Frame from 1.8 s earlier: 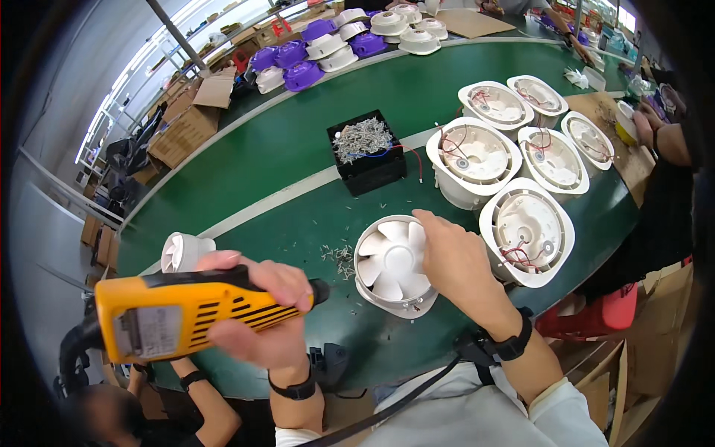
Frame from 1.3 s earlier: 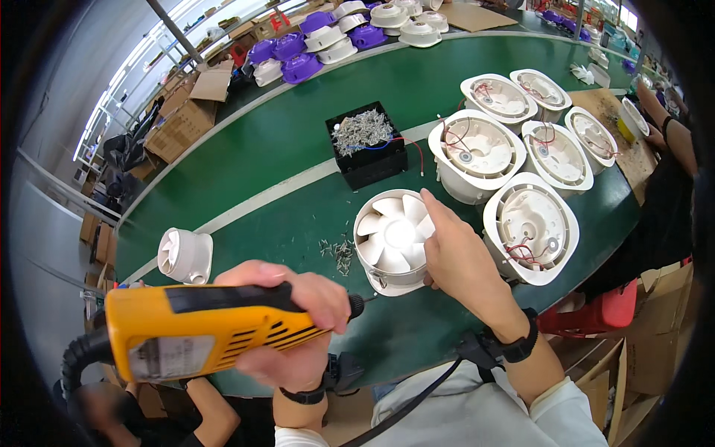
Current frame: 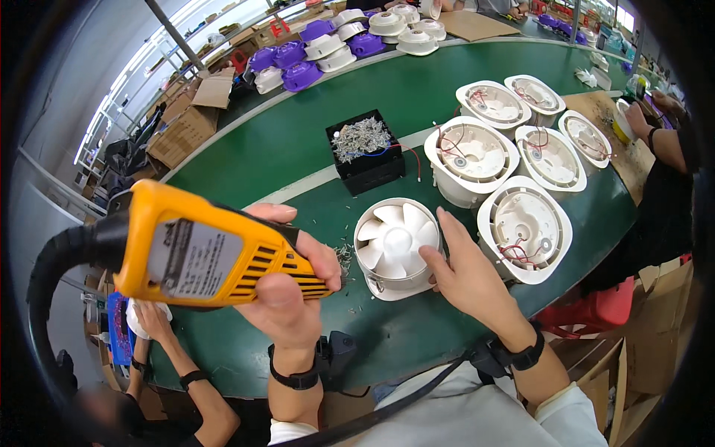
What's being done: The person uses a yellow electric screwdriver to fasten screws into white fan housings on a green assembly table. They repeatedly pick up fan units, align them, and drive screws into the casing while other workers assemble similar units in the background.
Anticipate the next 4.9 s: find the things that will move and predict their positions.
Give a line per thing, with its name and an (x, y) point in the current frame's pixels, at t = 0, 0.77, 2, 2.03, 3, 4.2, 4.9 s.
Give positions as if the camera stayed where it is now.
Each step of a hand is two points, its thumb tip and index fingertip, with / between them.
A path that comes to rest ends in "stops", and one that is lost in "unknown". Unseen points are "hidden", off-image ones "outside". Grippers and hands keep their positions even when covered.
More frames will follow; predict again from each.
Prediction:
yellow electric screwdriver: (223, 255) (208, 212) (145, 337) (143, 341) (263, 229) (342, 228) (163, 369)
left hand: (259, 280)/(281, 203) (241, 229)/(255, 187) (104, 369)/(109, 288) (103, 372)/(106, 293) (311, 249)/(286, 220) (362, 257)/(347, 234) (167, 359)/(118, 303)
right hand: (426, 252)/(441, 215) (387, 273)/(394, 253) (340, 229)/(334, 225) (342, 231)/(337, 225) (416, 245)/(432, 245) (424, 257)/(437, 244) (425, 304)/(387, 290)

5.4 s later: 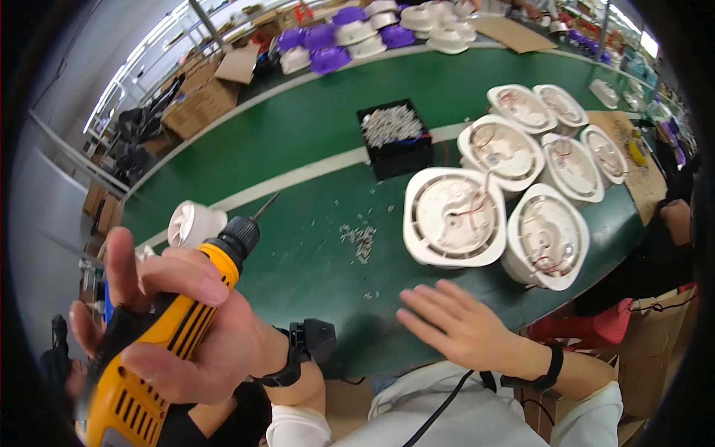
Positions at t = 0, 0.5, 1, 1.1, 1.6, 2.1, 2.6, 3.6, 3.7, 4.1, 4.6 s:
yellow electric screwdriver: (168, 335) (188, 395) hidden hidden (378, 333) (362, 326) (363, 332) stops
white fan housing: (547, 237) (547, 237) (547, 237) (547, 237) (547, 237) (547, 237) (547, 237) (556, 209) (557, 212) (545, 213) (580, 181)
white fan housing: (572, 169) (572, 169) (572, 169) (572, 169) (572, 169) (572, 169) (572, 169) (609, 179) (609, 180) (605, 180) (606, 153)
left hand: (131, 374)/(72, 297) outside/(92, 412) (219, 386)/(168, 295) (292, 363)/(234, 291) (306, 336)/(325, 308) (302, 343)/(316, 312) (300, 335)/(306, 293) (497, 202)/(493, 139) (541, 219)/(556, 155) (539, 243)/(559, 214) (574, 217)/(591, 183)
right hand: (437, 335)/(409, 308) (354, 378)/(324, 352) (404, 314)/(390, 283) (431, 330)/(419, 306) (460, 361)/(455, 352) (526, 308)/(563, 272) (560, 266)/(578, 221) (583, 202)/(590, 175) (583, 202)/(591, 175) (589, 202)/(594, 174) (607, 179)/(600, 151)

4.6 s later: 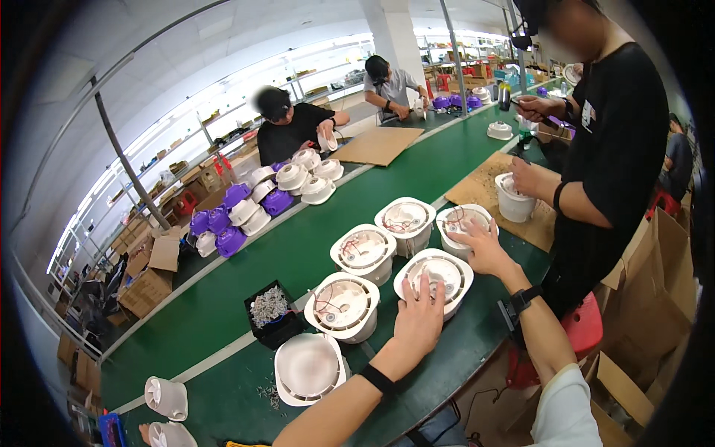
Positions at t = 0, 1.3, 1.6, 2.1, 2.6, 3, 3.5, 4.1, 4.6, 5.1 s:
white fan housing: (309, 369) (309, 369) (309, 369) (307, 373) (375, 322) stops
white fan housing: (343, 306) (349, 270) (360, 265) stops
white fan housing: (364, 254) (385, 234) (390, 227) stops
left hand: (434, 319)/(437, 283) (371, 280)/(353, 259) (382, 270)/(360, 249) (324, 419)/(305, 373) (380, 371)/(369, 336) outside/(277, 440) outside (256, 415)/(243, 393) (344, 311)/(337, 291) (324, 323)/(327, 319)
right hand: (474, 252)/(455, 234) (406, 238)/(411, 222) (422, 239)/(438, 227) (440, 278)/(448, 250) (450, 345)/(439, 332) (329, 412)/(325, 381) (294, 373)/(297, 342) (305, 352)/(307, 335) (306, 359)/(303, 340) (296, 367)/(292, 345)

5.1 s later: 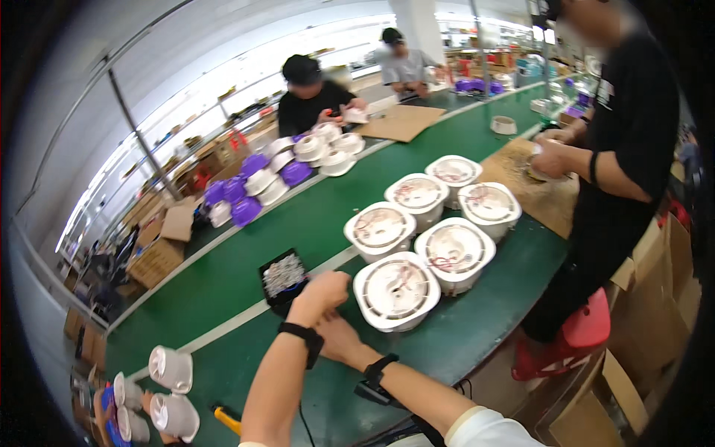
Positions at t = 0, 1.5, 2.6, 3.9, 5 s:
left hand: (341, 293)/(345, 288) (270, 423)/(245, 404) (321, 429)/(293, 412) (298, 442)/(279, 429) outside/(224, 440)
right hand: (310, 337)/(307, 314) (284, 367)/(280, 337) (308, 340)/(305, 315) (286, 376)/(277, 350) (283, 375)/(295, 368)

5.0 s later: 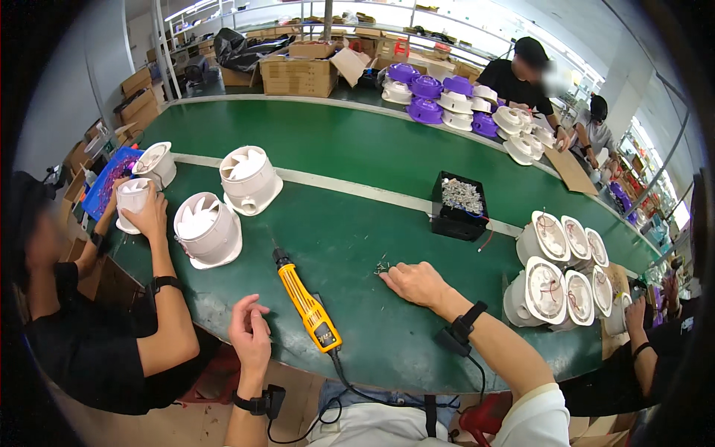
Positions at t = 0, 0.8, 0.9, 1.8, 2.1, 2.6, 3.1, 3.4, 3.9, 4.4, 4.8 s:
bunch of small screws: (387, 272) (407, 287) (407, 287) (389, 278) (391, 288) (395, 306) (399, 325) (389, 336) (413, 343) (404, 338) (420, 347)
left hand: (255, 310)/(256, 297) (257, 314)/(265, 309) (257, 314)/(265, 309) (257, 311)/(263, 305) (255, 311)/(262, 305) (254, 310)/(261, 305) (372, 360)/(367, 321) (381, 344)/(372, 308) (411, 352)/(404, 312) (404, 346)/(402, 308) (404, 368)/(410, 328)
right hand: (384, 278)/(400, 280) (463, 175)/(467, 177) (466, 174)/(469, 175) (382, 297)/(394, 252) (375, 306)/(370, 265) (390, 354)/(373, 312) (403, 339)/(411, 293) (395, 356)/(389, 316) (427, 369)/(437, 329) (412, 366)/(414, 324) (425, 389)/(437, 349)

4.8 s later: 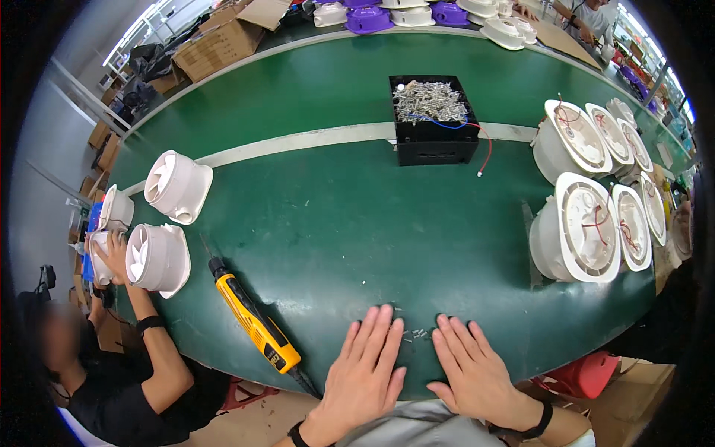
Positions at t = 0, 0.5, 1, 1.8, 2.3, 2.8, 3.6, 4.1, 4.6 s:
bunch of small screws: (416, 334) (386, 337) (386, 337) (386, 337) (386, 337) (386, 337) (381, 323) (421, 347) hidden
left hand: (395, 368)/(389, 320) (371, 363)/(337, 315) (368, 364)/(337, 317) (394, 390)/(367, 341) (385, 372)/(353, 319) (397, 357)/(355, 305) (352, 283)/(358, 263) (424, 306)/(434, 296) (501, 391)/(514, 377)
right hand: (430, 388)/(440, 334) (395, 374)/(420, 312) (379, 367)/(398, 301) (380, 341)/(372, 296) (454, 356)/(465, 311) (491, 361)/(489, 332) (417, 388)/(390, 400) (436, 354)/(396, 357) (462, 365)/(449, 372)

